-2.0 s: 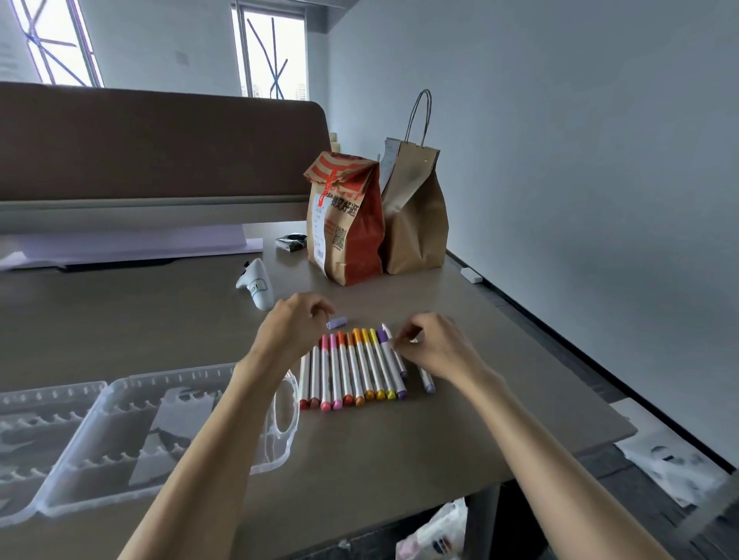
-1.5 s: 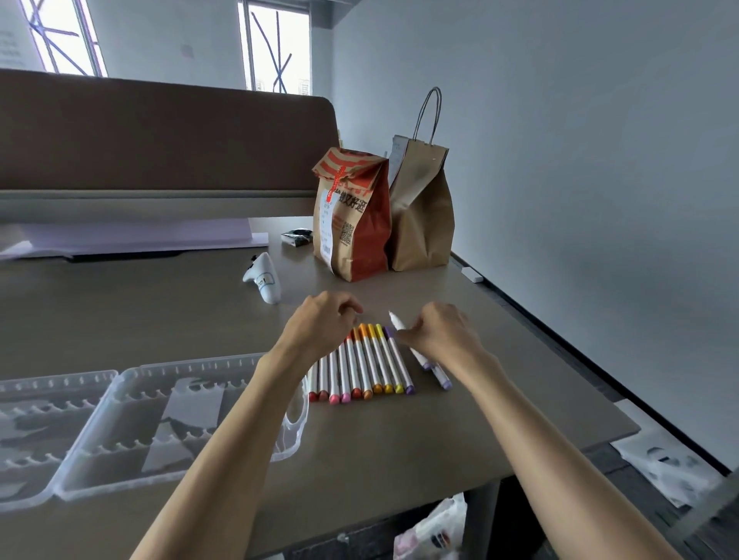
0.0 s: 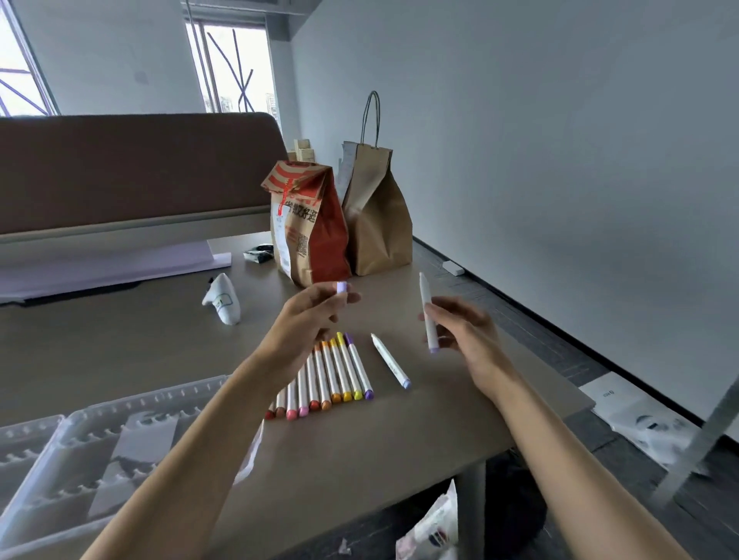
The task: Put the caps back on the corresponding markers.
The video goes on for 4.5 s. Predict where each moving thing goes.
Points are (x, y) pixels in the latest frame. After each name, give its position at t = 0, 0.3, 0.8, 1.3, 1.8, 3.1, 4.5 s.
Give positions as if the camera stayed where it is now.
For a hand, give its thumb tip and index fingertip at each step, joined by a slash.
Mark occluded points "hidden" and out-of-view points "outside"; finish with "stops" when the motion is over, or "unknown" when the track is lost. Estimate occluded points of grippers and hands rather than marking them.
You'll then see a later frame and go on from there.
white marker with light purple end: (428, 313) (390, 318) (381, 329) (387, 331) (379, 332) (373, 363) (373, 363)
light purple marker cap: (342, 288) (324, 289) (335, 295) (353, 310) (356, 308) (363, 334) (363, 334)
white marker with pale lavender end: (390, 360) (390, 360) (390, 360) (390, 360) (390, 360) (384, 342) (377, 341)
pale lavender marker cap: hidden hidden hidden hidden hidden (303, 330) (342, 303)
left hand: (345, 297)/(351, 296) (330, 292)/(342, 290) (338, 296)/(348, 295) (350, 307)/(357, 311) (354, 307)/(359, 312) (279, 317)/(288, 309) (337, 295)/(347, 298)
right hand: (424, 308)/(423, 306) (387, 318)/(389, 315) (381, 331)/(378, 327) (383, 331)/(379, 326) (375, 339)/(383, 342) (382, 332)/(384, 348) (376, 341)/(373, 341)

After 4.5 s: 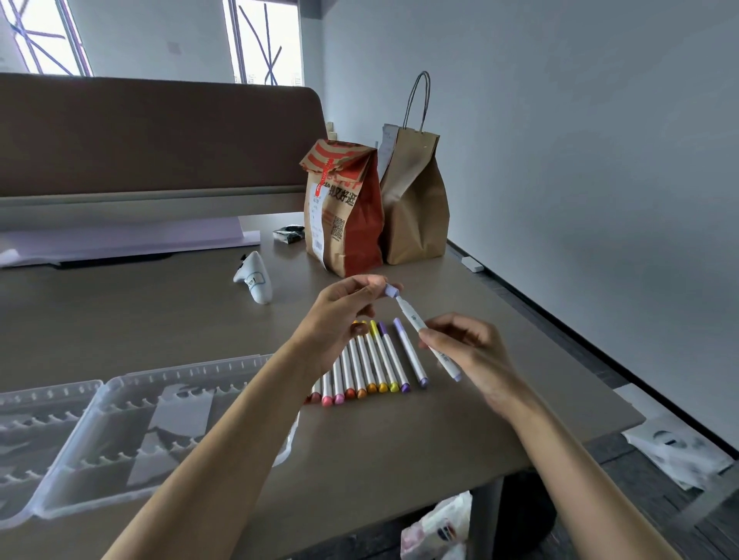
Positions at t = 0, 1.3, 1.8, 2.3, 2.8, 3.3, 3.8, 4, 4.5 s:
white marker with pale lavender end: (427, 335) (429, 335) (426, 342) (417, 368) (395, 371) hidden hidden hidden hidden
pale lavender marker cap: (390, 291) (416, 293) (407, 326) (391, 334) (370, 344) hidden hidden hidden hidden
left hand: (384, 283)/(392, 287) (404, 306)/(407, 280) (383, 332)/(402, 342) (339, 328)/(354, 329) (95, 356)/(128, 343) outside outside outside outside
right hand: (421, 334)/(417, 333) (423, 327)/(427, 332) (423, 335)/(433, 341) (400, 327)/(406, 332) (150, 348)/(159, 352) outside outside outside outside

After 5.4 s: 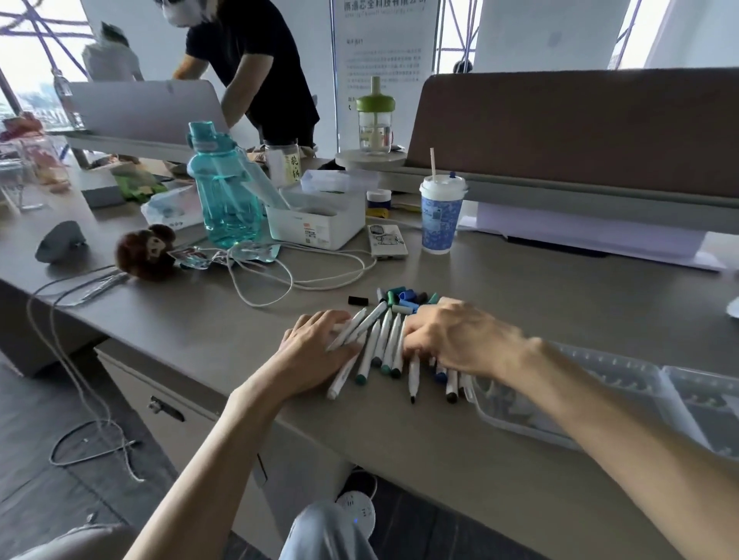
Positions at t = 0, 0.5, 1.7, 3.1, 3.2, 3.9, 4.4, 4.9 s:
white marker with black end: (415, 372) (434, 315) (461, 298) (433, 309) (428, 314) (416, 321) (372, 299) (330, 330)
black marker cap: (358, 300) (358, 300) (362, 288) (359, 294) (353, 296) (366, 307) (334, 281) (332, 294)
white marker with light green end: (346, 367) (355, 336) (347, 338) stops
left hand: (358, 339)/(351, 310) (371, 312)/(360, 305) (357, 295)/(361, 290) (361, 307)/(370, 303) (361, 305)/(363, 300) (373, 318)/(379, 308) (341, 286)/(344, 276) (335, 299)/(332, 287)
right hand: (426, 331)/(402, 347) (437, 306)/(434, 293) (459, 301)/(451, 307) (439, 314)/(429, 302) (433, 318)/(425, 307) (417, 324)/(406, 315) (419, 310)/(406, 297) (436, 315)/(430, 303)

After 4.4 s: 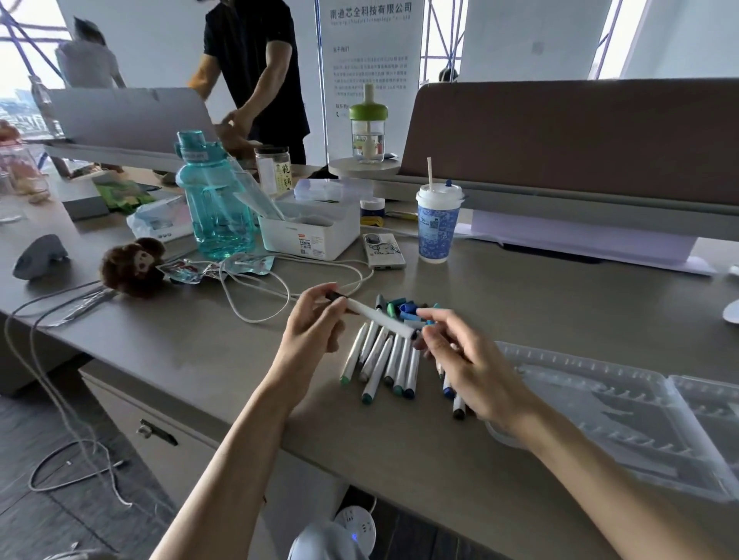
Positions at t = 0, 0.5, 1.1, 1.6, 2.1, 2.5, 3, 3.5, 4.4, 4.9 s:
white marker with black end: (376, 316) (327, 349) (336, 360) stops
black marker cap: (336, 298) (332, 309) (352, 320) stops
white marker with dark brown end: (458, 403) (458, 403) (458, 403) (458, 403) (458, 403) (466, 379) (481, 334) (515, 323) (477, 309) (482, 333)
dark brown marker cap: (423, 309) (423, 309) (423, 309) (423, 309) (423, 309) (423, 309) hidden hidden (426, 281) (441, 292)
left hand: (343, 302)/(345, 291) (335, 314)/(331, 301) (351, 335)/(355, 328) (353, 337)/(357, 333) (357, 336)/(351, 340) (356, 337)/(352, 341) (411, 293)/(412, 294) (428, 291)/(420, 297) (420, 273)/(429, 276) (434, 286)/(439, 278)
right hand: (426, 327)/(411, 313) (442, 329)/(434, 317) (455, 359)/(460, 357) (464, 353)/(465, 351) (451, 342)/(469, 353) (449, 344)/(472, 347) (474, 300)/(477, 322) (486, 290)/(484, 310) (457, 307)/(450, 304) (451, 311)/(451, 315)

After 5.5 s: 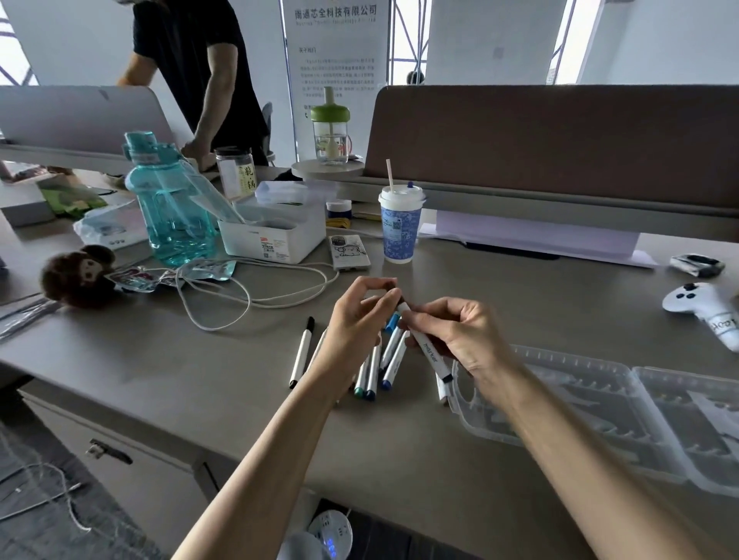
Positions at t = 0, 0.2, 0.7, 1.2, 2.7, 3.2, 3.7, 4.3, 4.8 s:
white marker with dark brown end: (427, 344) (365, 318) (306, 350) stops
dark brown marker cap: (400, 303) (342, 278) (311, 325) (318, 322) stops
white marker with reddish brown end: (441, 387) (441, 387) (441, 387) (441, 387) (441, 387) (441, 387) (458, 319) (469, 301) (448, 293)
reddish brown marker cap: (409, 320) (409, 320) (409, 320) (409, 320) hidden hidden hidden (418, 260) (411, 265)
left hand: (397, 293)/(399, 286) (343, 273)/(345, 267) (311, 305)/(314, 298) (311, 320)/(310, 313) (451, 371)/(427, 359) (417, 339)/(409, 335) (418, 316)/(405, 303) (408, 263)/(424, 255) (401, 258)/(411, 259)
right hand: (404, 315)/(407, 315) (390, 310)/(385, 316) (409, 321)/(403, 321) (418, 341)/(437, 345) (449, 340)/(460, 342) (422, 348)/(450, 352) (459, 280)/(454, 299) (455, 281)/(446, 279) (440, 288)/(432, 282)

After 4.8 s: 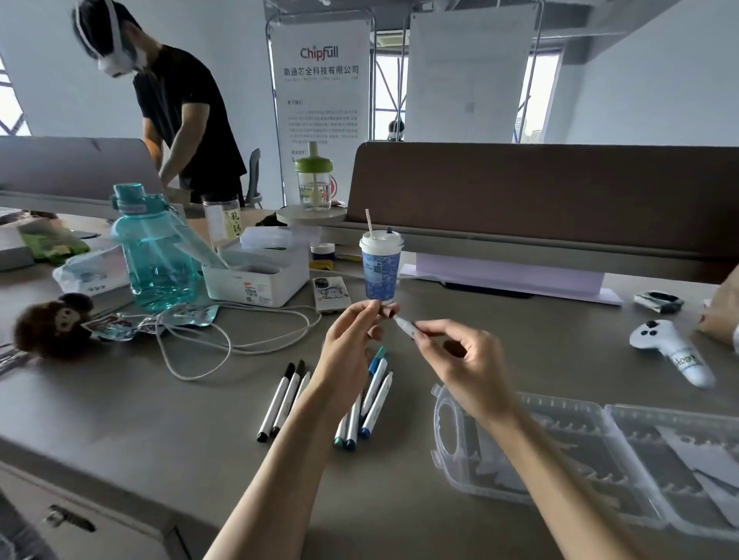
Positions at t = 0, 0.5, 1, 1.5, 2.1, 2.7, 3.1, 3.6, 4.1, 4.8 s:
white marker with reddish brown end: (423, 341) (429, 359) (341, 384) (289, 404) (280, 405) (284, 399) stops
reddish brown marker cap: (388, 312) (405, 331) (339, 336) (317, 351) (294, 368) stops
white marker with dark blue end: (376, 405) (376, 405) (376, 405) (376, 405) (376, 405) (376, 405) (387, 408) (398, 409) (398, 419) (398, 419)
left hand: (379, 305)/(388, 306) (398, 325)/(396, 329) (296, 362)/(286, 349) (285, 374)/(277, 368) (292, 375)/(277, 365) (298, 384)/(299, 377) (306, 396)/(320, 389) (305, 395)/(320, 390) (304, 395)/(324, 384) (303, 396)/(312, 396)
right hand: (416, 334)/(409, 329) (418, 341)/(419, 348) (335, 359)/(344, 349) (288, 365)/(301, 358) (302, 396)/(293, 382) (381, 374)/(375, 371) (391, 398)/(376, 382) (402, 396)/(388, 389) (393, 396)/(382, 388) (375, 390)/(386, 390)

